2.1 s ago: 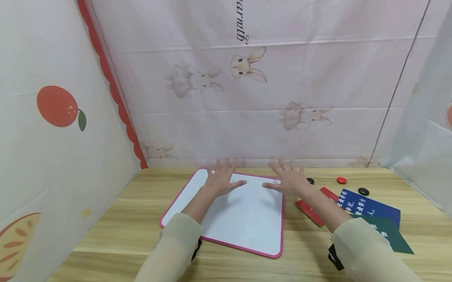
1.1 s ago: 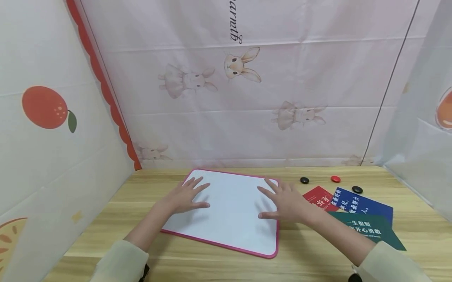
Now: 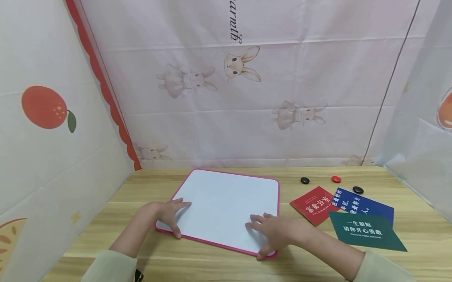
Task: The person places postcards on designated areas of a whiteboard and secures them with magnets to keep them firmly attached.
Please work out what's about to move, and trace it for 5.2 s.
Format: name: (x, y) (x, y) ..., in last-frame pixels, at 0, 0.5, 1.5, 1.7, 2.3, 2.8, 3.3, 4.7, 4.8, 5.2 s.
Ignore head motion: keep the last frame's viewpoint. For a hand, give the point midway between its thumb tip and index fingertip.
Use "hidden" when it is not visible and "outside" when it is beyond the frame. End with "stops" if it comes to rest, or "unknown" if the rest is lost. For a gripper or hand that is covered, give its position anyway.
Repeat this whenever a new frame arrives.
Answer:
right hand: (248, 241) (249, 240) (256, 237) (257, 236) (257, 218) (260, 203) (267, 214) stops

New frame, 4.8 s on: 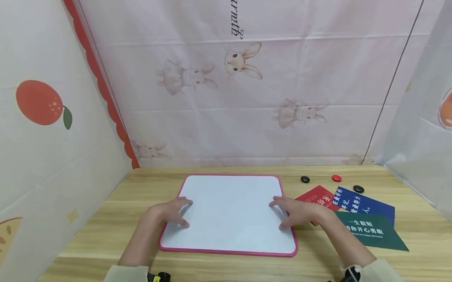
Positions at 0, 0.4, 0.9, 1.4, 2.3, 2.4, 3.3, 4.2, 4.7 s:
left hand: (188, 215) (185, 215) (185, 217) (184, 219) (180, 200) stops

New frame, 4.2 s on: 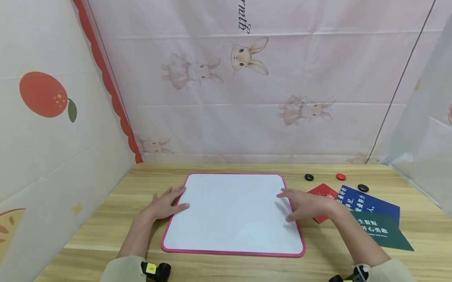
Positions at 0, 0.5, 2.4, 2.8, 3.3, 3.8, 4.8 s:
green postcard: (374, 230) (374, 230) hidden (372, 229) (372, 230) (373, 231) (352, 219)
right hand: (277, 208) (282, 199) unknown

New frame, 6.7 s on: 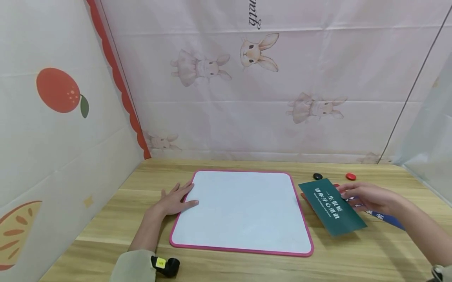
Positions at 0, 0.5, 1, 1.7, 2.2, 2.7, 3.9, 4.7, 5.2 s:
green postcard: (331, 206) (323, 204) (313, 204) (303, 200) (296, 197) (289, 197) (281, 200) stops
right hand: (333, 194) (325, 192) (317, 193) (309, 190) (304, 189) (298, 189) (289, 189) (289, 193) (289, 195)

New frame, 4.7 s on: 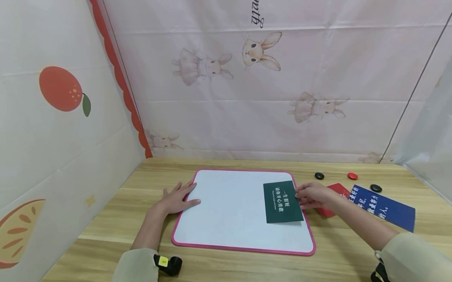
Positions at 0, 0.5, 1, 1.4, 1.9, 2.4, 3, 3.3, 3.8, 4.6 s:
right hand: (291, 193) (290, 195) (291, 196) (291, 196) (291, 196) (292, 190) (305, 169) (313, 168) (316, 173) (316, 175)

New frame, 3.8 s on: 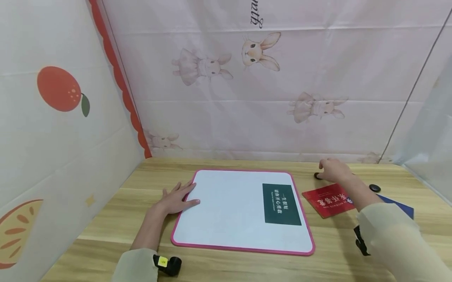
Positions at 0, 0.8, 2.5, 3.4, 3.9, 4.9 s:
black round magnet: (318, 175) (318, 175) (316, 175) (308, 177) (301, 177) (289, 179)
right hand: (315, 173) (315, 175) (313, 177) (305, 180) (297, 181) (284, 182)

